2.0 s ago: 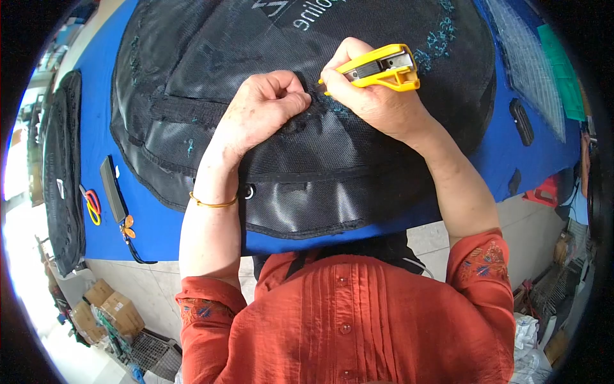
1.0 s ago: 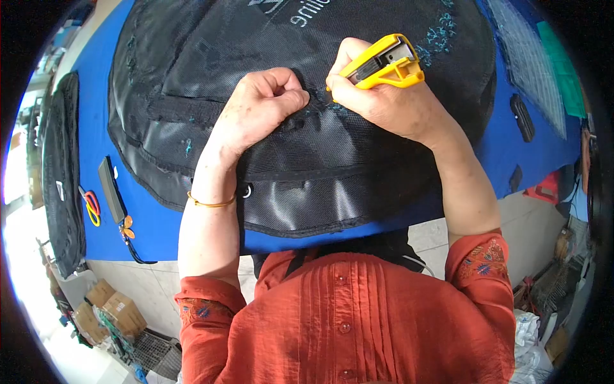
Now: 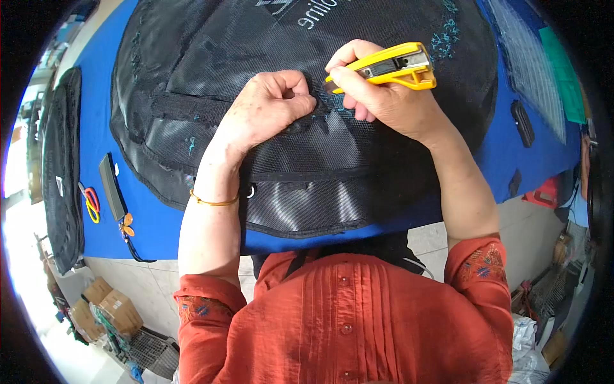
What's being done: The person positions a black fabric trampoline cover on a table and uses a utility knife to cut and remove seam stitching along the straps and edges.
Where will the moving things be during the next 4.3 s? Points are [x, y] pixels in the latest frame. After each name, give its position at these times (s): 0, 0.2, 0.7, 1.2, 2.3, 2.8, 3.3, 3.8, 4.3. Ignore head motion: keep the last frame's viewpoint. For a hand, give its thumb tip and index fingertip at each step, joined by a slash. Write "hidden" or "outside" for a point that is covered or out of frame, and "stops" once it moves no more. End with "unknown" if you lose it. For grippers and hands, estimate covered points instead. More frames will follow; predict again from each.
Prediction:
yellow utility knife: [386, 67] [381, 70] [377, 75] [378, 77] [394, 69] [390, 58] [384, 58] [373, 56] [375, 55]
left hand: [313, 103]/[304, 111] [312, 104]/[304, 111] [311, 103]/[301, 111] [313, 103]/[301, 112] [312, 101]/[301, 110] [306, 98]/[294, 108] [308, 97]/[290, 108] [301, 88]/[293, 96] [403, 124]/[396, 107]
right hand: [335, 76]/[340, 79] [332, 78]/[333, 79] [335, 96]/[330, 85] [340, 100]/[336, 91] [361, 103]/[370, 110] [356, 75]/[371, 91] [353, 74]/[364, 89] [347, 73]/[364, 92] [348, 72]/[367, 96]

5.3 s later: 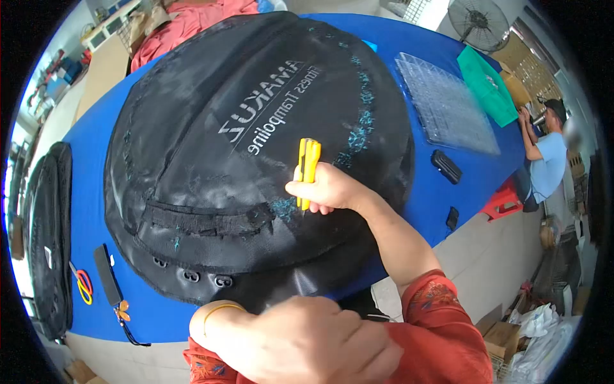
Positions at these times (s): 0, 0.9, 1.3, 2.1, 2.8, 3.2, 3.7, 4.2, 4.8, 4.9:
yellow utility knife: [307, 171] [307, 169] [309, 169] [309, 170] [307, 169] [319, 175] [323, 193] [321, 181] [298, 175] [298, 182]
left hand: [377, 360]/[385, 350] [405, 327]/[367, 353] outside outside/[375, 379] [209, 190]/[186, 175] [218, 199]/[192, 179] unknown
right hand: [287, 188]/[299, 193] [287, 189]/[298, 192] [288, 185]/[299, 189] [289, 184]/[300, 188] [289, 182]/[300, 188] [297, 184]/[303, 192] [299, 200]/[307, 205] [292, 181]/[299, 190] [268, 189]/[271, 181] [268, 194]/[269, 187]

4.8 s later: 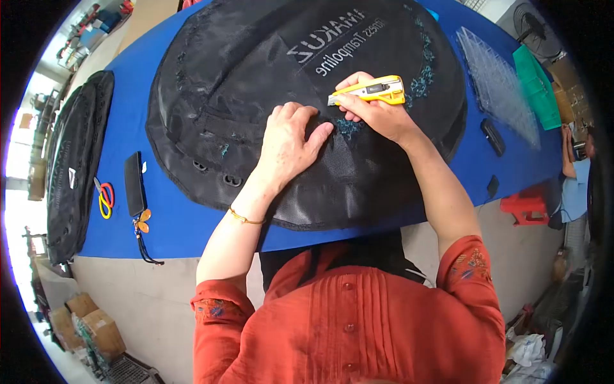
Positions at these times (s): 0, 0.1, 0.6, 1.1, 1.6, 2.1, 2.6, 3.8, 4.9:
yellow utility knife: [368, 91] [367, 97] [370, 109] [369, 114] [370, 116] [370, 113] [367, 116] [377, 110] [376, 114]
left hand: [326, 128]/[315, 116] [325, 131]/[315, 120] [317, 133]/[308, 134] [317, 133]/[310, 132] [316, 133]/[311, 132] [320, 133]/[308, 136] [320, 133]/[309, 136] [327, 141]/[311, 132] [323, 137]/[311, 131]
right hand: [339, 97]/[341, 93] [338, 101]/[338, 98] [340, 113]/[341, 108] [340, 117]/[341, 110] [343, 123]/[345, 118] [341, 121]/[343, 117] [341, 117]/[341, 111] [345, 126]/[348, 124] [350, 129]/[350, 126]

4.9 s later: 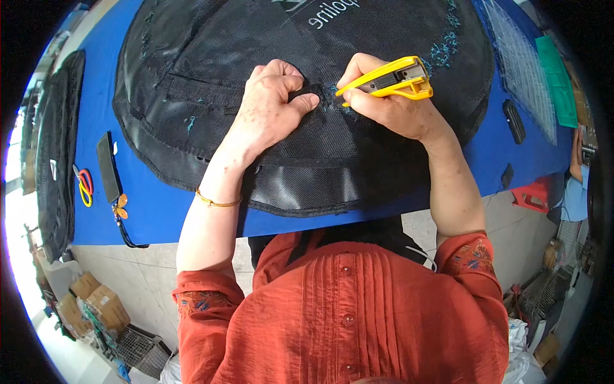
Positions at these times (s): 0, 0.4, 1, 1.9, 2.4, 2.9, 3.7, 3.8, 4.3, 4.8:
yellow utility knife: [387, 80] [383, 83] [382, 87] [387, 83] [382, 86] [381, 87] [385, 86] [385, 86] [386, 83] [378, 88]
right hand: [351, 96]/[350, 92] [341, 101]/[349, 96] [344, 102]/[349, 93] [350, 98]/[348, 92] [342, 102]/[348, 96] [340, 100]/[348, 95] [346, 99]/[348, 92] [345, 99]/[347, 95] [346, 105]/[352, 99] [336, 102]/[345, 96]

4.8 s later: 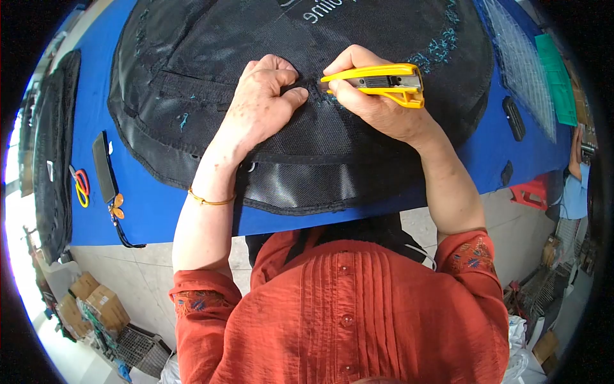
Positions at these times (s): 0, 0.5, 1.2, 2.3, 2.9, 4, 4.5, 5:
yellow utility knife: [376, 82] [376, 82] [378, 82] [364, 58] [376, 52] stops
right hand: [333, 96]/[342, 90] [335, 95]/[344, 91] [336, 95]/[343, 87] [356, 67]/[377, 70] outside outside outside outside

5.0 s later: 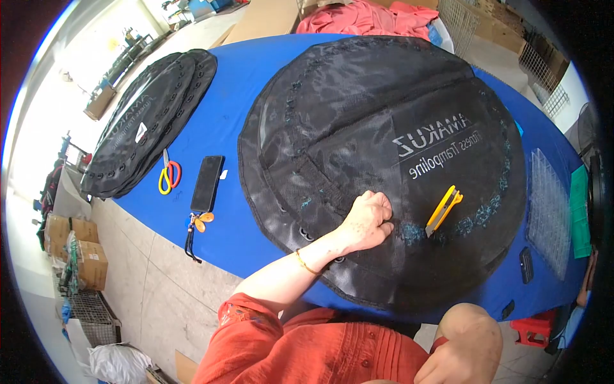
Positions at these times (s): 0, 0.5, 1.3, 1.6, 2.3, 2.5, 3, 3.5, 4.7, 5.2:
yellow utility knife: [443, 210] [443, 210] [443, 210] [443, 210] [443, 210] [443, 210] [443, 210] [443, 210] [458, 200] [433, 216]
right hand: outside outside outside outside outside outside outside outside [467, 185]/[460, 195] [420, 217]/[428, 201]

